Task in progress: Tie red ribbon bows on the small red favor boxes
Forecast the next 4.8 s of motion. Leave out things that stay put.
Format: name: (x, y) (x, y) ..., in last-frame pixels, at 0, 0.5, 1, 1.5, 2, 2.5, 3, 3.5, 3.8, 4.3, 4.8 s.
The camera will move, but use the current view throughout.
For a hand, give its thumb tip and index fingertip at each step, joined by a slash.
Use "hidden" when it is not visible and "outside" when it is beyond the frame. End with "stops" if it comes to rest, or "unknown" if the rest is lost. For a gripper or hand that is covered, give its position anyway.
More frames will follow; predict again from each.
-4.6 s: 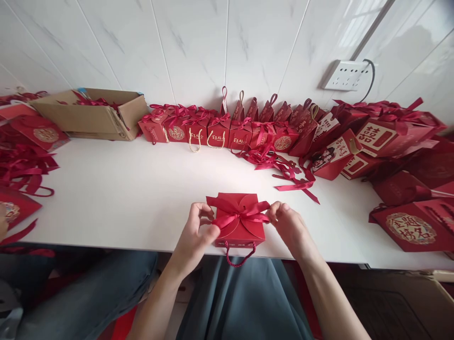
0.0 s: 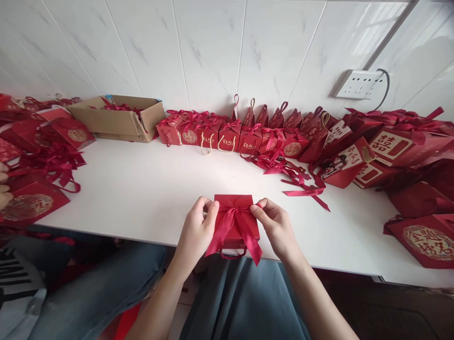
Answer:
left hand: (217, 201)/(211, 216) (220, 203)/(212, 217) (218, 201)/(219, 202) (236, 208)/(236, 211) (238, 208)/(238, 211) (238, 206)/(237, 208) (219, 199)/(208, 219) (215, 203)/(205, 219) (207, 199)/(203, 217) (207, 203)/(204, 219) (215, 203)/(210, 219)
right hand: (252, 204)/(257, 215) (263, 207)/(268, 206) (225, 245)/(215, 241) (232, 251)/(223, 252) (244, 256)/(246, 237) (268, 271)/(262, 250) (252, 191)/(261, 210) (258, 202)/(263, 222) (275, 202)/(271, 211) (261, 196)/(262, 213) (245, 256)/(254, 193)

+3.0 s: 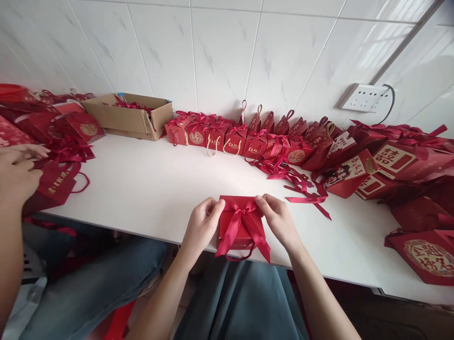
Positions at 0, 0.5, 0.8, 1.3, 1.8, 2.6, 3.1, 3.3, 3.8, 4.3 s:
left hand: (224, 200)/(212, 219) (220, 203)/(209, 218) (212, 199)/(207, 216) (212, 203)/(208, 218) (220, 203)/(214, 219) (219, 215)/(217, 205) (219, 204)/(214, 218) (215, 204)/(212, 219) (215, 207)/(211, 210) (236, 233)/(242, 239)
right hand: (257, 194)/(264, 213) (261, 205)/(266, 225) (279, 206)/(274, 215) (264, 200)/(265, 216) (247, 257)/(258, 197) (245, 242)/(256, 197) (242, 244)/(255, 197) (240, 246)/(255, 198) (237, 248)/(256, 198) (237, 250)/(257, 200)

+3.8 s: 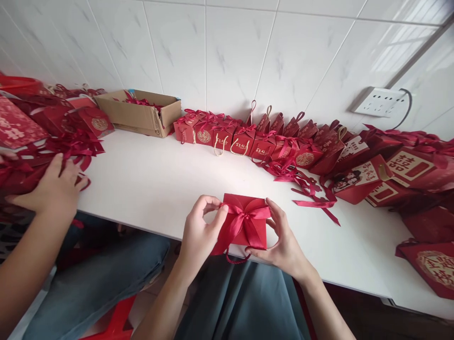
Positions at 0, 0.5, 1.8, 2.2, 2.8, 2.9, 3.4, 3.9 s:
red favor box with ribbon bow: (244, 222) (246, 222) (323, 244) (334, 251) (307, 252) (304, 252) (330, 262) outside
left hand: (225, 206)/(221, 209) (247, 233)/(254, 240) (344, 284)/(368, 304) unknown
right hand: (246, 249)/(267, 199) (246, 251)/(268, 201) (318, 269)/(397, 235) (335, 280)/(428, 248) (305, 283)/(385, 244) (302, 282)/(382, 244) (324, 294)/(448, 274) unknown

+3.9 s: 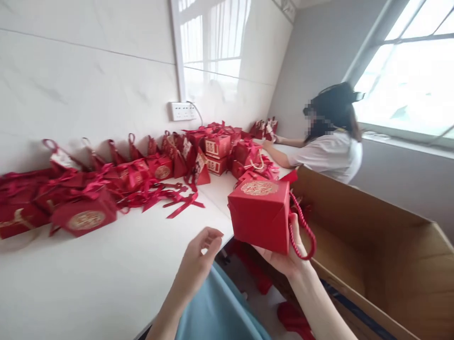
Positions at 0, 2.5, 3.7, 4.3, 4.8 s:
red favor box with ribbon and gold emblem: (85, 212) (85, 212) (112, 227) (146, 232) (140, 236)
left hand: (218, 236)/(220, 241) (219, 238)/(227, 231) (49, 248)/(64, 255) (77, 229)/(93, 229) (118, 225)/(120, 216)
right hand: (291, 217)/(262, 214) (243, 209)/(240, 211) (129, 227)/(115, 196) (161, 198)/(163, 200) (149, 235)/(174, 228)

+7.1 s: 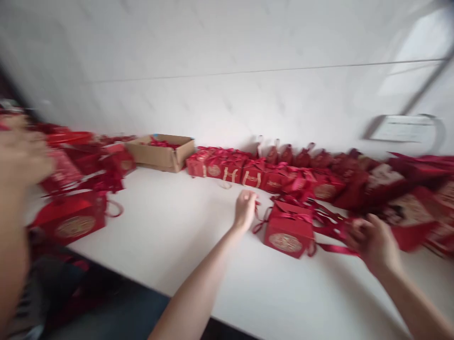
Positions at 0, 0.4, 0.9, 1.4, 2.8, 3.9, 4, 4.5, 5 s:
red favor box with ribbon and gold emblem: (289, 230) (307, 236) (309, 249) (304, 250) (302, 267) (299, 266) (299, 267) (301, 276) (300, 282)
left hand: (256, 191)/(256, 189) (287, 208)/(289, 211) (298, 231)/(301, 233) (298, 236)/(300, 240) (307, 240)/(303, 239) (283, 234)/(285, 234) (281, 230)/(282, 230) (285, 233)/(291, 234) (286, 232)/(286, 237)
right hand: (357, 210)/(357, 233) (329, 220)/(328, 223) (312, 241)/(311, 242) (306, 239)/(307, 244) (316, 245)/(317, 247) (300, 245)/(300, 249) (302, 243)/(301, 249) (305, 247)/(308, 252) (303, 252)/(315, 262)

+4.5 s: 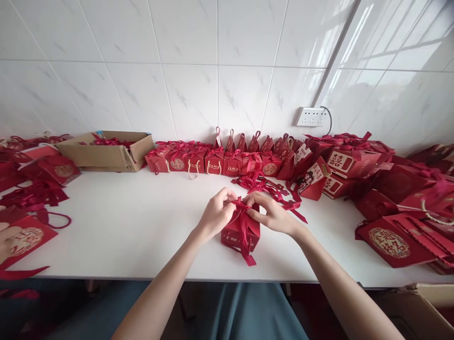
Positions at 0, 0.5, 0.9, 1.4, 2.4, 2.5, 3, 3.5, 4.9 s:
red favor box with ribbon and gold emblem: (240, 229) (239, 232) (238, 231) (237, 234) (231, 234) (228, 233) (197, 237) (167, 255) (222, 233)
left hand: (233, 204)/(237, 204) (232, 203)/(233, 207) (222, 188)/(225, 196) (195, 177)/(195, 184) (195, 155)/(211, 158) (192, 150)/(210, 153) (165, 148)/(187, 158) (145, 159)/(172, 172) (212, 151)/(215, 163)
right hand: (247, 211)/(249, 213) (244, 213)/(252, 219) (246, 214)/(249, 215) (262, 200)/(264, 208) (256, 165)/(259, 170) (256, 164)/(258, 170) (235, 167)/(236, 173) (219, 164)/(222, 177) (246, 154)/(242, 160)

